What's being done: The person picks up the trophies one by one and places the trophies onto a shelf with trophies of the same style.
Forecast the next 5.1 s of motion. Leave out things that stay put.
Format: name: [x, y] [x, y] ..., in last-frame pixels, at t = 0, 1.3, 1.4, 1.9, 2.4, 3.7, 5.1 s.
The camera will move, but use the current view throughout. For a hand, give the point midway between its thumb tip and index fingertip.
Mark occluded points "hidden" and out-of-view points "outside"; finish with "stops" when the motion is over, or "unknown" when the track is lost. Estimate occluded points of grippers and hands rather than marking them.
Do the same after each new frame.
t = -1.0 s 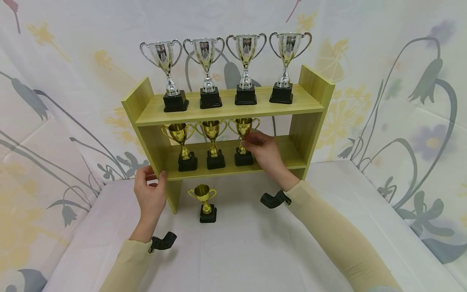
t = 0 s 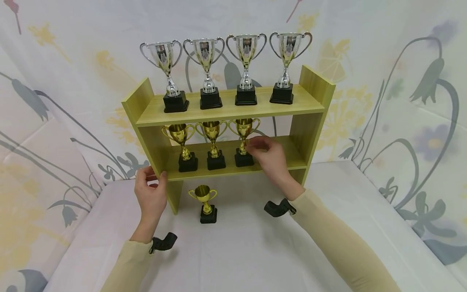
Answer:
right hand: [250, 145] [235, 179] [233, 182] [223, 201] [218, 204] [208, 206] [207, 206]

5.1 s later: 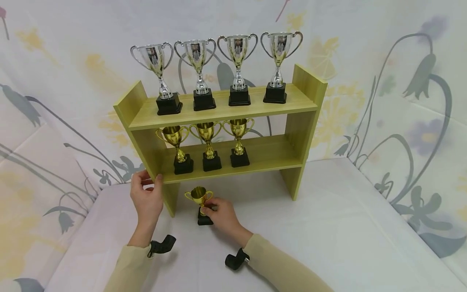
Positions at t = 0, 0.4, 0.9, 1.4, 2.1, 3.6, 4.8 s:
small gold trophy with black base: [202, 205] [202, 205] [202, 205] [203, 206] [204, 206] [219, 204] [236, 198]
right hand: [204, 208] [204, 207] [204, 206] [205, 206] [206, 207] [220, 205] [236, 200]

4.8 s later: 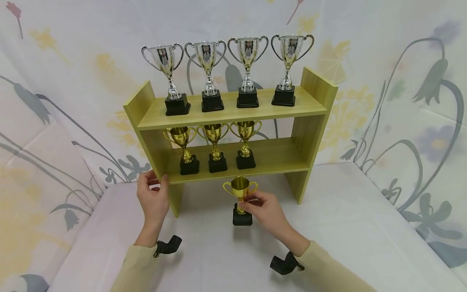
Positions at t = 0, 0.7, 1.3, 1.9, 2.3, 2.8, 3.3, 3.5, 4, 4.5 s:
small gold trophy with black base: [242, 200] [258, 190] [266, 183] [272, 177] [277, 171] [282, 162] [285, 156] [284, 153] [284, 149] [284, 147]
right hand: [241, 202] [258, 191] [266, 186] [272, 180] [277, 174] [282, 164] [283, 156] [283, 154] [283, 148] [283, 146]

